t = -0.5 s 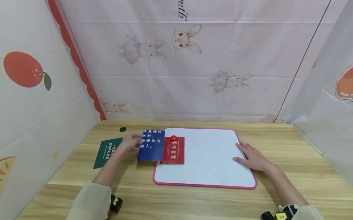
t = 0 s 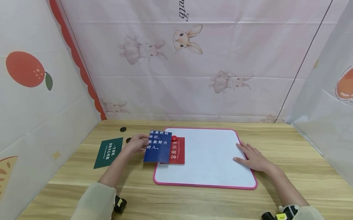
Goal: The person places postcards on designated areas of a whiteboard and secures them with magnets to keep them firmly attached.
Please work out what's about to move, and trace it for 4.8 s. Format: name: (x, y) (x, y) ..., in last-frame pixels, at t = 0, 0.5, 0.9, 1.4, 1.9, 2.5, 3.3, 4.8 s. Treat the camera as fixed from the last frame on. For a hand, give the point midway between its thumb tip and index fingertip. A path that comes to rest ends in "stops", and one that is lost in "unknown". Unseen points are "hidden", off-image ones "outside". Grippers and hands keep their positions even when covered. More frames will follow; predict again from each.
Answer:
blue postcard: (158, 147) (164, 146) (169, 145) (178, 147) (184, 148) (188, 148) (190, 147) (198, 148)
left hand: (146, 139) (152, 138) (158, 138) (166, 139) (172, 140) (176, 139) (178, 138) (185, 140)

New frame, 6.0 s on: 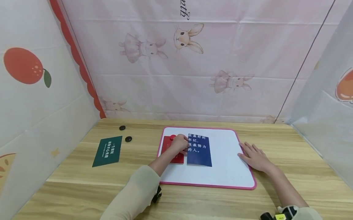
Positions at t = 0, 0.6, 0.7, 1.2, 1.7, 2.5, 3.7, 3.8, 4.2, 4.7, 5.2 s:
left hand: (186, 142) (187, 143) (187, 144) (187, 144) (186, 144) (179, 132) (129, 134) (127, 135) (126, 139) (127, 138) (129, 135)

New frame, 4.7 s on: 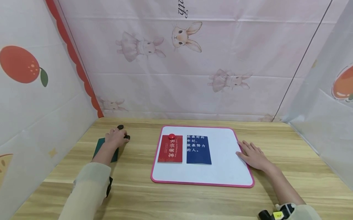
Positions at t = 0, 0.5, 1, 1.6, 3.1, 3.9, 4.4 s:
round black magnet: (127, 137) (129, 134) (131, 133) (139, 132) (154, 130) (163, 130) (170, 130)
left hand: (125, 137) (128, 134) (130, 134) (137, 133) (153, 131) (161, 130) (168, 130)

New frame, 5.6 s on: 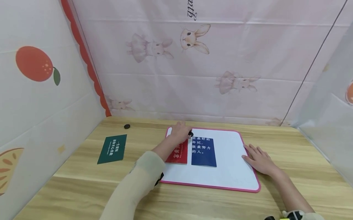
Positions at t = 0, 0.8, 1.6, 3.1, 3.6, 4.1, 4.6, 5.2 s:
round black magnet: (191, 134) (198, 135) (202, 137) stops
left hand: (189, 134) (195, 136) (200, 138) (199, 139) (191, 133) (175, 130) (154, 128) (129, 132)

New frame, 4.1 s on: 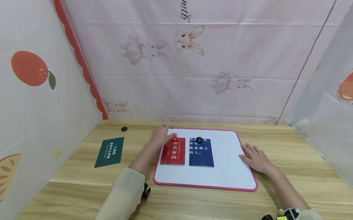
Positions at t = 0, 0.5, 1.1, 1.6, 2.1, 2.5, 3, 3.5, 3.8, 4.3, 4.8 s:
green postcard: (110, 152) (110, 152) (110, 152) (112, 150) (111, 150) (111, 151) (110, 152) (115, 149) (120, 146) (126, 142) (133, 144)
left hand: (172, 131) (151, 130) (126, 134) (112, 147) (109, 148) (101, 151) (95, 151) (100, 149) (105, 148) (111, 144) (118, 143)

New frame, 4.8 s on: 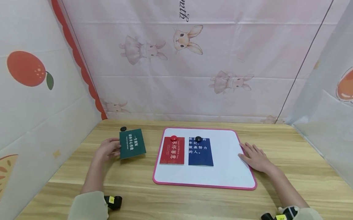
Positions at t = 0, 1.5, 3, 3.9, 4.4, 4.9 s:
green postcard: (132, 144) (153, 140) (172, 135) (180, 135) (187, 136) (193, 137)
left hand: (117, 143) (139, 136) (158, 130) (167, 131) (173, 131) (179, 132)

